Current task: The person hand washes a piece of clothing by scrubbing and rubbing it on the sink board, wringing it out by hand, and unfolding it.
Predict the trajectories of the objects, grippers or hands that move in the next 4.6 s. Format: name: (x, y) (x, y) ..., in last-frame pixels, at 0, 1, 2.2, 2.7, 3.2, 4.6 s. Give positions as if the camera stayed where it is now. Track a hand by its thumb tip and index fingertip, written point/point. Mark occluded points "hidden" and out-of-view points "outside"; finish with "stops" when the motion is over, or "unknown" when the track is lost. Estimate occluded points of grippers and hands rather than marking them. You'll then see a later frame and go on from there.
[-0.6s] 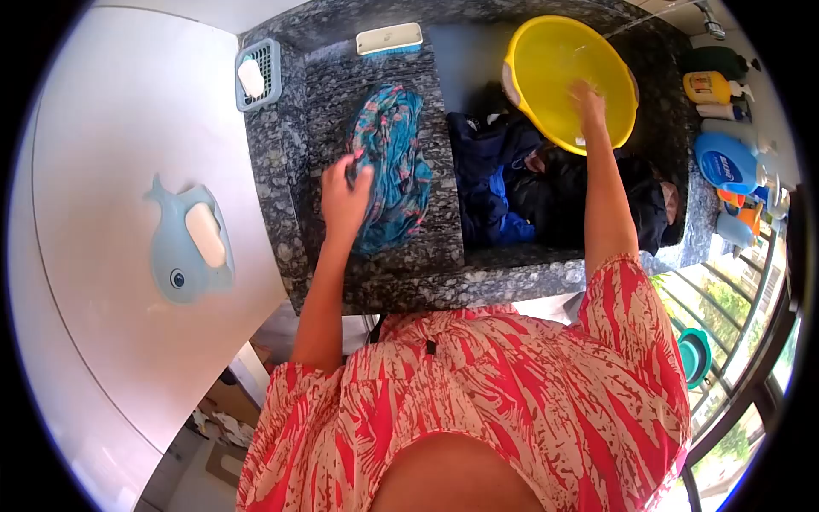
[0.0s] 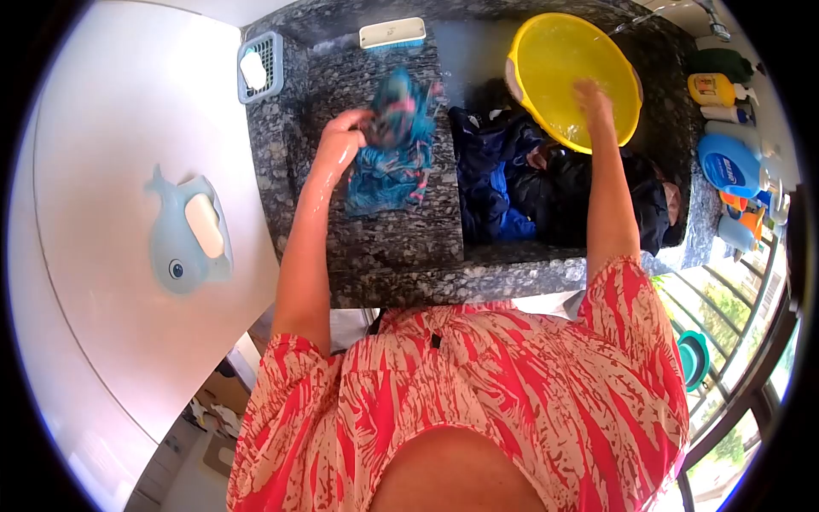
teal floral garment with gray lining: (393, 143) (394, 166) (404, 145) (395, 168) (408, 192) (403, 169)
left hand: (362, 136)/(372, 114) (387, 148)/(385, 154) (372, 102)/(365, 109) (392, 163)/(391, 161) (389, 148)/(387, 153) (421, 211)/(395, 186)
right hand: (583, 74)/(569, 78) (393, 144)/(397, 150) (389, 94)/(396, 85) (401, 165)/(397, 155) (392, 146)/(398, 150) (375, 154)/(369, 108)

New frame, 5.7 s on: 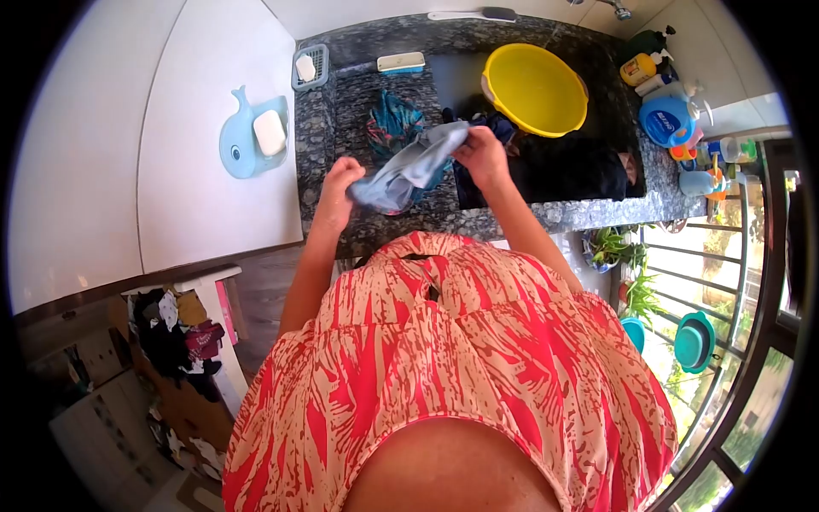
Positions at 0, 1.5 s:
teal floral garment with gray lining: (407, 154) (446, 72)
left hand: (362, 177)/(361, 175) (323, 74)/(331, 62)
right hand: (471, 130)/(466, 128) outside

